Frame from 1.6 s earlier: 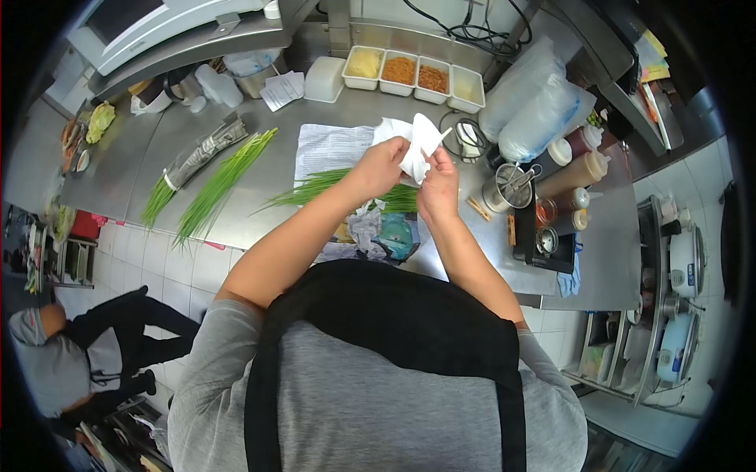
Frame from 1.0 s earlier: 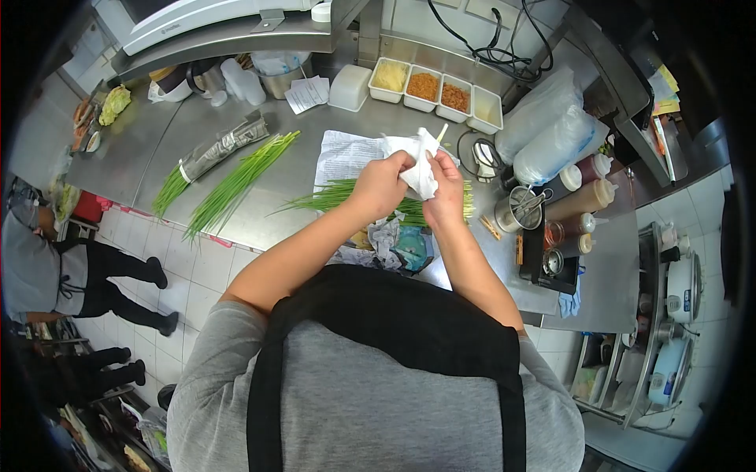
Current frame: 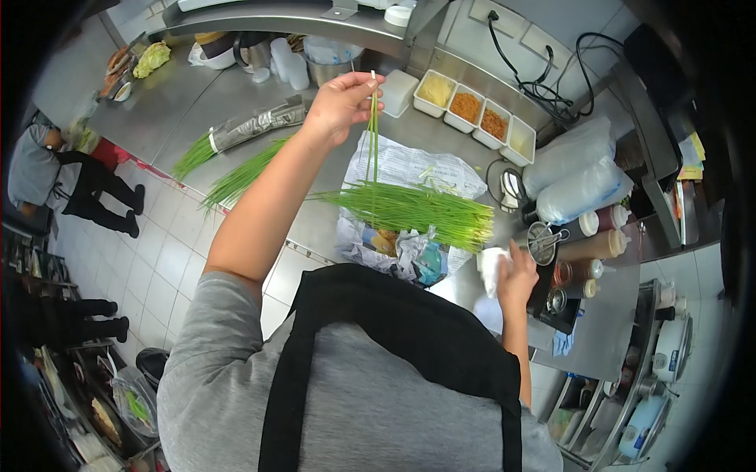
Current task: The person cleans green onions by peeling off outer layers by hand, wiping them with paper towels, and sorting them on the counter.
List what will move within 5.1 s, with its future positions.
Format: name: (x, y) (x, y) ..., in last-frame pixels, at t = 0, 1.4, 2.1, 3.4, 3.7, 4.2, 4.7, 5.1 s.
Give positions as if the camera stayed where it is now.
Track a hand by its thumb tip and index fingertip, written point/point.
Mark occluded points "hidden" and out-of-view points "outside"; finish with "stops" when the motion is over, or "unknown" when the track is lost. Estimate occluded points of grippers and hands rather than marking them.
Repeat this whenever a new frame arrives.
thin green onion stalks: (373, 136) (454, 184) hidden hidden hidden hidden hidden hidden
left hand: (377, 82)/(379, 82) (450, 178)/(448, 183) (380, 151)/(376, 152) (363, 150)/(364, 116) (448, 372)/(447, 371) (450, 414)/(456, 408) outside (466, 353)/(472, 344)
right hand: (501, 258)/(513, 250) (479, 172)/(482, 169) (477, 176)/(489, 155) (504, 286)/(521, 279) (463, 405)/(463, 410) outside outside/(346, 471) (414, 470)/(412, 467)

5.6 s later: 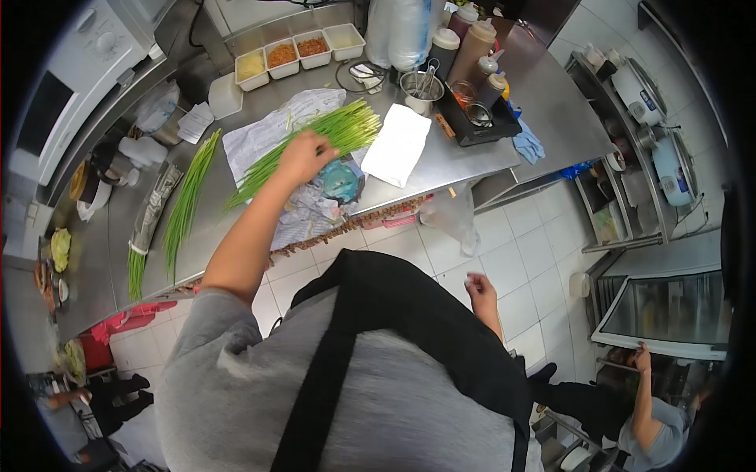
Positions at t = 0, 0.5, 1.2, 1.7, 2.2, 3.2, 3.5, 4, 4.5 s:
white paper towel: (397, 145) (397, 145) (400, 142) (386, 109) (354, 91) (300, 98) (282, 115) (284, 116) (279, 124)
thin green onion stalks: hidden hidden hidden (354, 54) (358, 76) (289, 137) (284, 142) (275, 145) (266, 80)
left hand: (335, 153)/(326, 152) (349, 126)/(345, 119) (348, 134)/(343, 128) (345, 71)/(344, 68) (341, 100)/(342, 97) (276, 102)/(271, 93) (267, 71)/(276, 73) (274, 79)/(277, 78) (257, 55)/(257, 58)
right hand: (467, 283)/(470, 276) (390, 155)/(394, 144) (400, 151)/(408, 142) (402, 107)/(405, 110) (376, 69)/(356, 62) (303, 81)/(296, 85) (284, 90)/(283, 100) (282, 89)/(278, 97) (275, 98)/(280, 110)

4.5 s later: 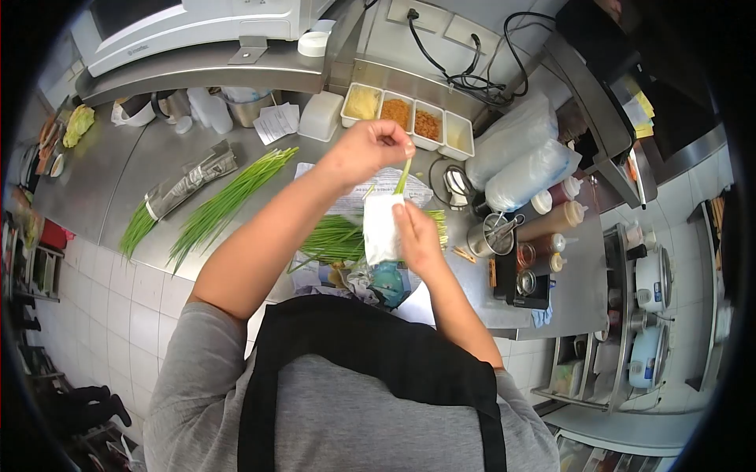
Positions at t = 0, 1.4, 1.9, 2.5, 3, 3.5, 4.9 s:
white paper towel: (382, 228) (419, 247) (419, 247) (419, 247) (419, 247) (419, 247) (430, 215)
thin green onion stalks: (402, 182) (401, 187) (426, 202) (394, 192) (405, 198) (364, 193) (411, 248)
left hand: (414, 152)/(410, 152) (442, 143)/(442, 141) (421, 213)/(421, 203) (386, 200)/(383, 197) (403, 207)/(400, 211) (362, 204)/(362, 214) (407, 246)/(401, 254)
right hand: (398, 206)/(391, 213) (474, 236)/(483, 225) (431, 202)/(433, 201) (462, 201)/(461, 197) (439, 209)/(440, 199) (416, 195)/(419, 183) (457, 222)/(456, 213)

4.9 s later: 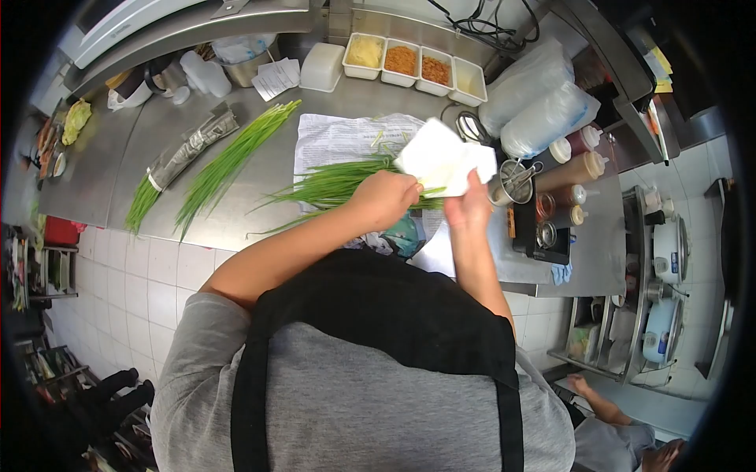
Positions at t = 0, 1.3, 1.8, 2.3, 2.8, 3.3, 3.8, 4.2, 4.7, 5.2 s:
white paper towel: (443, 159) (471, 224) (473, 228) (465, 243) (468, 248) (467, 249) (466, 248) (467, 240) (464, 161) (466, 164)
thin green onion stalks: (423, 191) (251, 124) hidden hidden hidden hidden hidden hidden hidden hidden
small handful of green onions: hidden hidden hidden hidden hidden hidden hidden (437, 154) (448, 172) (445, 168)
large pile of green onions: (352, 185) (352, 185) (352, 185) (352, 185) (410, 170) (394, 158) (389, 163) (380, 151) stops
left hand: (419, 188)/(413, 198) (247, 129)/(249, 127) (277, 95)/(275, 92) (415, 176)/(415, 166) (392, 170)/(398, 152) (418, 192)/(420, 186) (421, 201)/(423, 190) (425, 163)/(423, 160) (449, 179)/(448, 174) (440, 183)/(438, 176)
right hand: (472, 165)/(471, 156) (501, 226)/(487, 212) (503, 232)/(489, 217) (498, 244)/(484, 229) (498, 245)/(486, 234) (498, 244)/(485, 234) (498, 244)/(484, 232) (500, 231)/(482, 219) (472, 173)/(460, 162) (468, 176)/(460, 166)

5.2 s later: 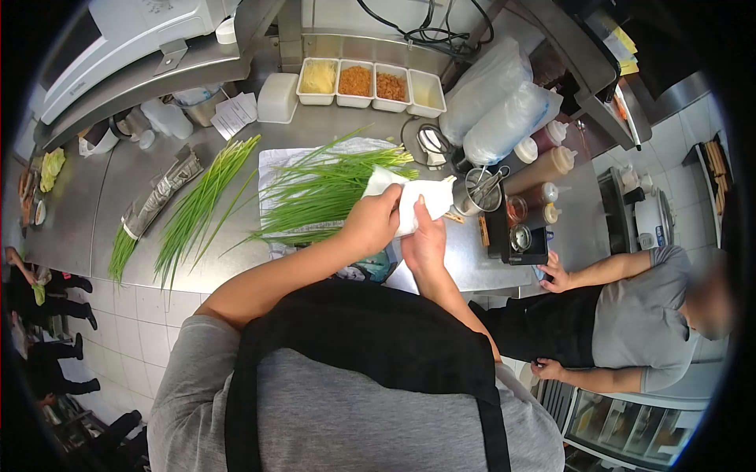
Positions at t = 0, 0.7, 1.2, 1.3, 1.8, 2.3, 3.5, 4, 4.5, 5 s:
white paper towel: (413, 197) (418, 239) stops
small handful of green onions: (404, 192) (399, 187) (402, 193) (403, 194) (395, 196) (400, 196) (363, 163) (419, 194) (412, 193) (404, 202)
left hand: (400, 208)/(398, 201) (390, 202)/(385, 198) (398, 208)/(394, 208) (396, 205)/(393, 206) (392, 209)/(387, 206) (393, 209)/(389, 208) (355, 175)/(358, 186) (416, 204)/(420, 212) (408, 203)/(404, 215) (403, 215)/(397, 226)
right hand: (428, 196)/(420, 187) (463, 219)/(487, 207) (412, 199)/(411, 197) (414, 199)/(413, 198) (472, 188)/(470, 189) (403, 202)/(405, 200) (498, 189)/(492, 192) (458, 184)/(449, 182) (468, 189)/(456, 182) (433, 216)/(434, 201)

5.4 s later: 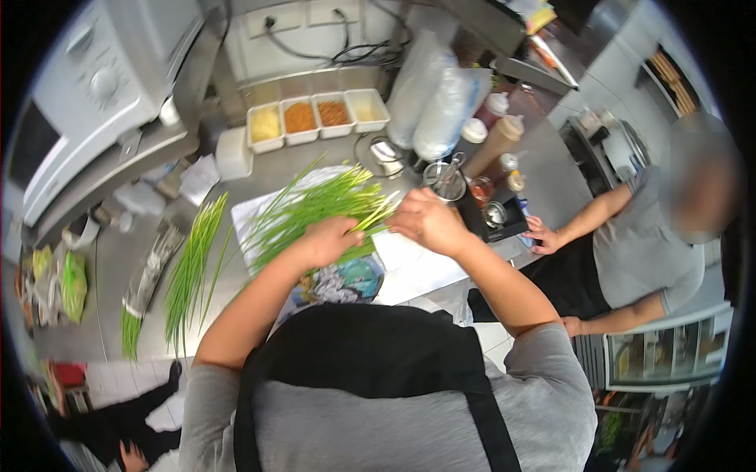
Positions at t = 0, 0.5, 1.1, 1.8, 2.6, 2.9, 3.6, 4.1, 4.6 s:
white paper towel: (399, 248) (399, 248) (399, 248) (399, 248) (379, 210) (379, 216) (373, 221) (403, 215) (352, 241)
small handful of green onions: (367, 222) (347, 206) (289, 205) (287, 173) (365, 240) (373, 243) (364, 228) (357, 217) (357, 227)
left hand: (361, 236)/(355, 241) (337, 221)/(329, 228) (289, 218)/(297, 228) (282, 192)/(287, 202) (371, 240)/(374, 250) (373, 251)/(375, 259) (366, 242)/(368, 249) (356, 235)/(362, 244) (323, 221)/(325, 210)
right hand: (397, 232)/(392, 222) (379, 218)/(377, 211) (327, 165)/(330, 157) (364, 149)/(356, 151) (415, 229)/(401, 216) (382, 224)/(377, 216) (375, 226)/(365, 221) (417, 206)/(402, 203) (352, 239)/(349, 235)

